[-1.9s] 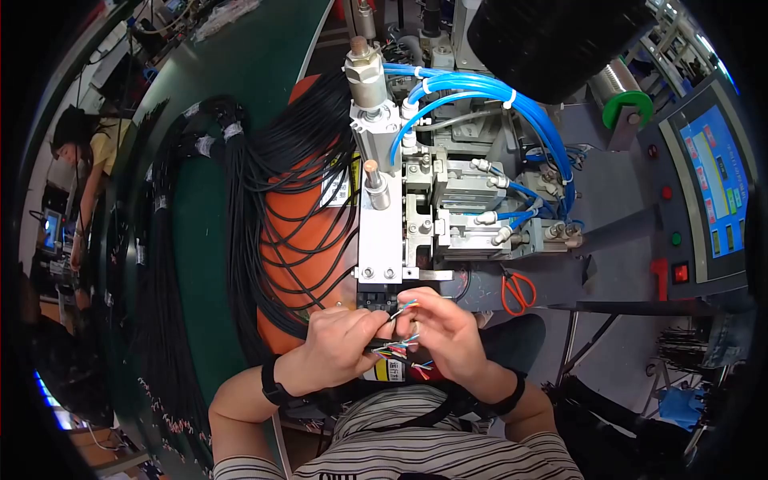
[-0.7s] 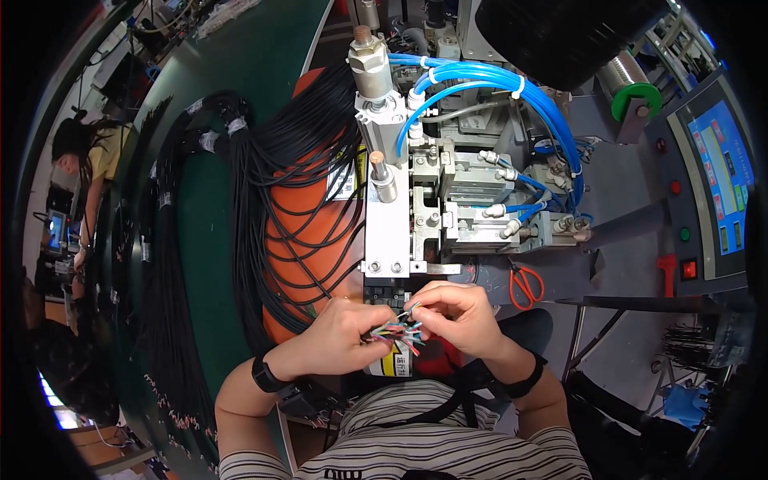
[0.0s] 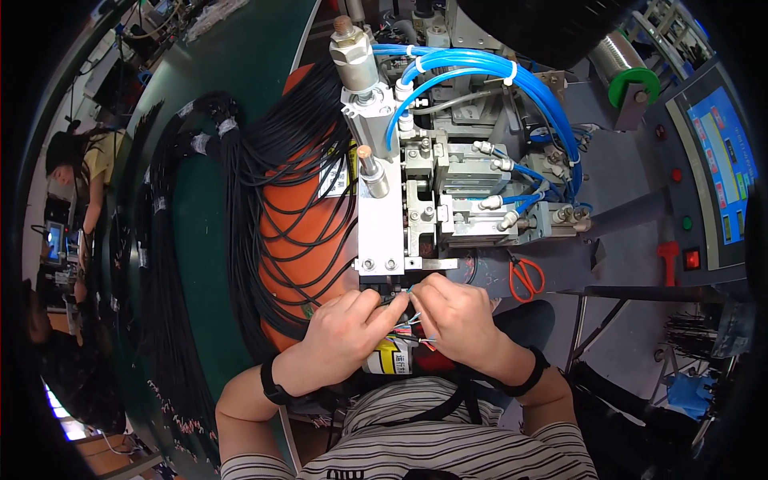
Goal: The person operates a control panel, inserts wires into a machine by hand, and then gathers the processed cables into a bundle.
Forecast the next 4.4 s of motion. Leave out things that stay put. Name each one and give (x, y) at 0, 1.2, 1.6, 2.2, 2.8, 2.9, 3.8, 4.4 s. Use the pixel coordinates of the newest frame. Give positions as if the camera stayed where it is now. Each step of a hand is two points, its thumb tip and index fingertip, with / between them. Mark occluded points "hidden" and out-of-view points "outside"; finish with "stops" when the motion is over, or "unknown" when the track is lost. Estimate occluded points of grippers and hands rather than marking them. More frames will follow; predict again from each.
bunch of black cables with colored wire ends: (401, 328) (392, 330) (403, 321) (397, 325) (390, 323) (384, 323) (348, 316) (377, 317)
left hand: (373, 333)/(396, 296) (366, 329)/(392, 303) (375, 326)/(397, 300) (373, 329)/(400, 301) (359, 323)/(389, 293) (355, 324)/(390, 294) (322, 320)/(372, 285) (355, 315)/(389, 288)
right hand: (414, 302)/(420, 298) (721, 271)/(736, 241) (717, 201)/(728, 169) (688, 179)/(695, 150) (514, 395)/(515, 397) (496, 420)/(493, 423) (486, 467)/(485, 469) (500, 459)/(502, 457)

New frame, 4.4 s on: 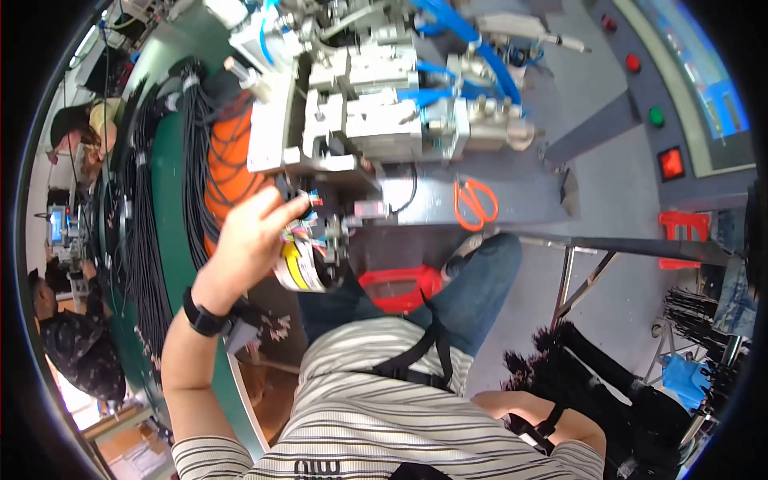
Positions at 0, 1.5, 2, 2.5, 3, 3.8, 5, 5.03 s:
bunch of black cables with colored wire ends: (298, 230) (328, 247) (329, 241) (294, 230) (302, 232) (285, 232) (301, 253) (300, 253)
left hand: (280, 229)/(305, 199) (305, 248)/(321, 212) (305, 237)/(320, 206) (273, 238)/(283, 216) (279, 237)/(289, 214) (269, 236)/(276, 209) (311, 250)/(307, 226) (310, 248)/(305, 227)
right hand: (464, 419)/(467, 417) (339, 212)/(339, 208) (342, 206)/(338, 199) (709, 145)/(712, 88) (689, 92)/(692, 50) (329, 230)/(328, 201) (313, 233)/(304, 210) (314, 234)/(305, 209)

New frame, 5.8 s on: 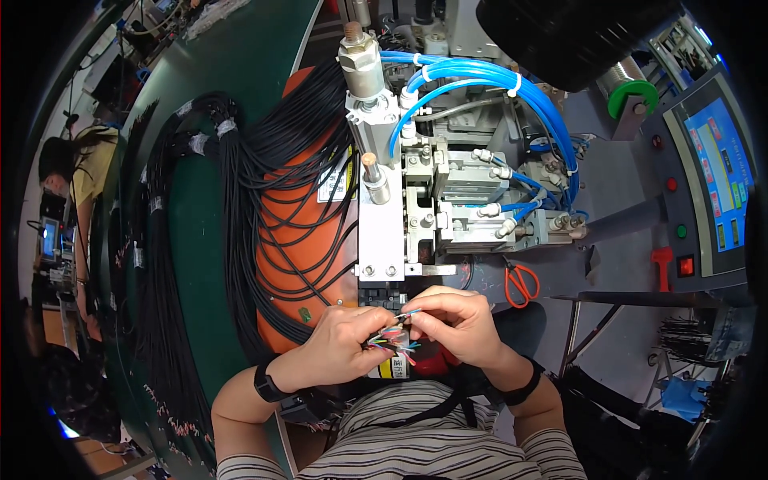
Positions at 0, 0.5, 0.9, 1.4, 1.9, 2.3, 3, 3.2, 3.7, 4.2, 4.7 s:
bunch of black cables with colored wire ends: (388, 336) (393, 337) (399, 338) (400, 332) (365, 322) (371, 333) (368, 324) (393, 337) (385, 332) stops
left hand: (390, 347)/(392, 330) (370, 333)/(393, 296) (375, 334)/(403, 303) (380, 327)/(403, 298) (343, 324)/(356, 296) (369, 338)/(381, 313) (380, 329)/(387, 324) (389, 333)/(395, 315) (387, 336)/(392, 318) stops
right hand: (414, 317)/(403, 310) (412, 305)/(418, 304) (411, 304)/(415, 299) (414, 299)/(418, 296) (419, 306)/(422, 298) (409, 317)/(404, 303) (406, 320)/(397, 314) (408, 312)/(401, 304) (414, 317)/(395, 309) stops

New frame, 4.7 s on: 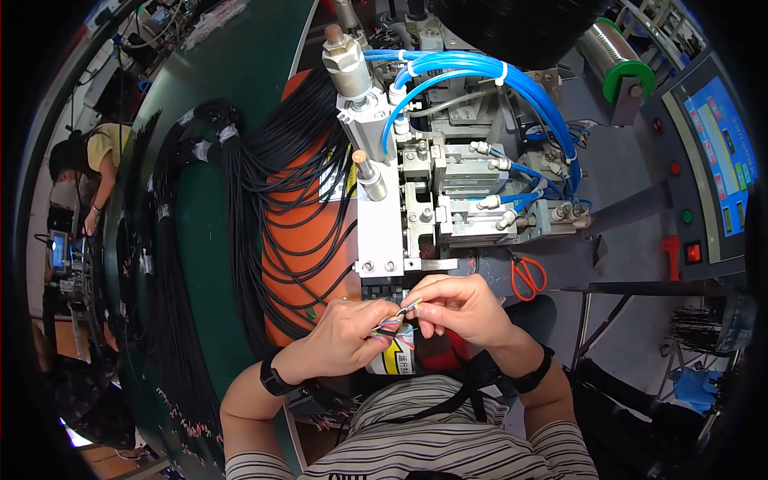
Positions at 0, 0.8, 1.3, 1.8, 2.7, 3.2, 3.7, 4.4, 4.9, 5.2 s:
bunch of black cables with colored wire ends: (389, 325) (398, 334) (400, 338) (403, 338) (402, 334) (351, 320) (375, 324) (392, 334) stops
left hand: (391, 336)/(398, 317) (373, 330)/(396, 294) (376, 331)/(403, 301) (378, 331)/(404, 300) (378, 326)/(402, 296) (343, 315)/(357, 294) (388, 321)/(390, 307) (391, 328)/(396, 315) (393, 333)/(391, 316) (387, 334)/(394, 310)
right hand: (417, 309)/(402, 308) (417, 302)/(422, 300) (416, 300)/(419, 296) (418, 302)/(418, 296) (419, 294)/(418, 286) (419, 300)/(419, 292) (413, 310)/(408, 293) (410, 320)/(402, 300) (422, 313)/(409, 303) (417, 309)/(413, 308)

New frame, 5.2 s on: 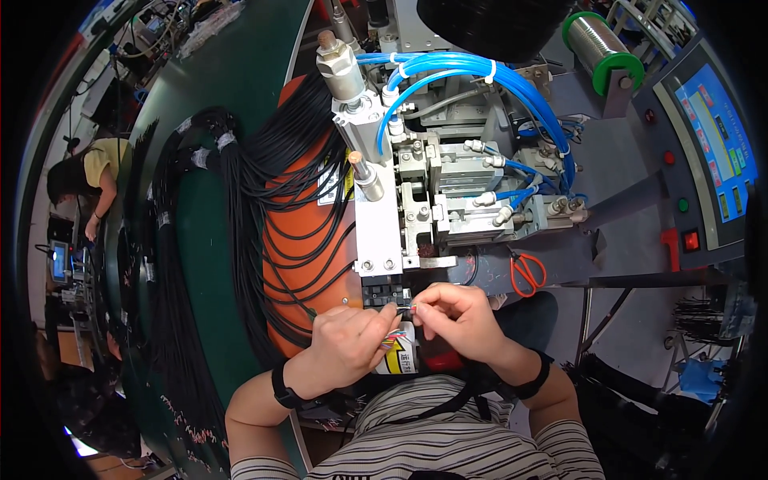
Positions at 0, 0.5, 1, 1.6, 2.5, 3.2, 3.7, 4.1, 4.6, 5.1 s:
bunch of black cables with colored wire ends: (390, 337) (387, 330) (395, 330) (399, 326) (362, 319) (378, 324) (386, 329) (387, 326) (400, 335) (402, 327)
left hand: (388, 333)/(395, 310) (371, 327)/(391, 294) (377, 330)/(402, 298) (382, 329)/(404, 298) (372, 321)/(373, 293) (387, 332)/(389, 315) (391, 337)/(389, 320) (391, 331)/(395, 324) (386, 339)/(397, 323) (378, 329)/(401, 293)
right hand: (417, 308)/(413, 307) (418, 298)/(420, 295) (416, 297)/(418, 294) (415, 296)/(416, 289) (375, 335)/(373, 316) (414, 316)/(400, 307) (400, 321)/(397, 303) (413, 319)/(399, 305) (414, 313)/(415, 311) (416, 300)/(420, 297)

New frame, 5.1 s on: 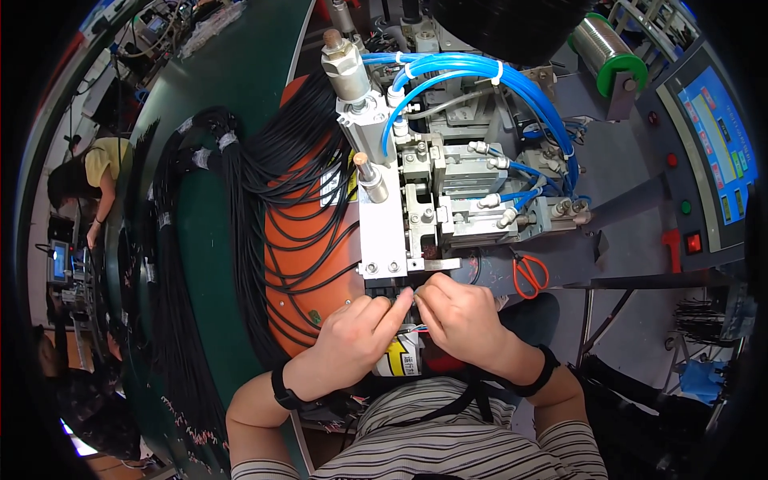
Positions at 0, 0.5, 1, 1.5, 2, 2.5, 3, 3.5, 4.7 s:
bunch of black cables with colored wire ends: (406, 330) (407, 326) (406, 321) (365, 317) (378, 322) (388, 334) (388, 329) (403, 335) (406, 305)
left hand: (381, 333)/(406, 297) (388, 328)/(407, 298) (384, 323)/(403, 296) (356, 318)/(362, 297) (393, 323)/(392, 314) (400, 329)/(400, 324) (401, 328)/(400, 329) (398, 332)/(402, 326) (391, 328)/(409, 296)
right hand: (420, 303)/(424, 300) (422, 303)/(426, 300) (419, 293)/(424, 291) (408, 319)/(412, 302) (423, 307)/(414, 298) (415, 326)/(407, 309) (422, 319)/(407, 307) (422, 312)/(425, 310) (422, 300)/(428, 301)

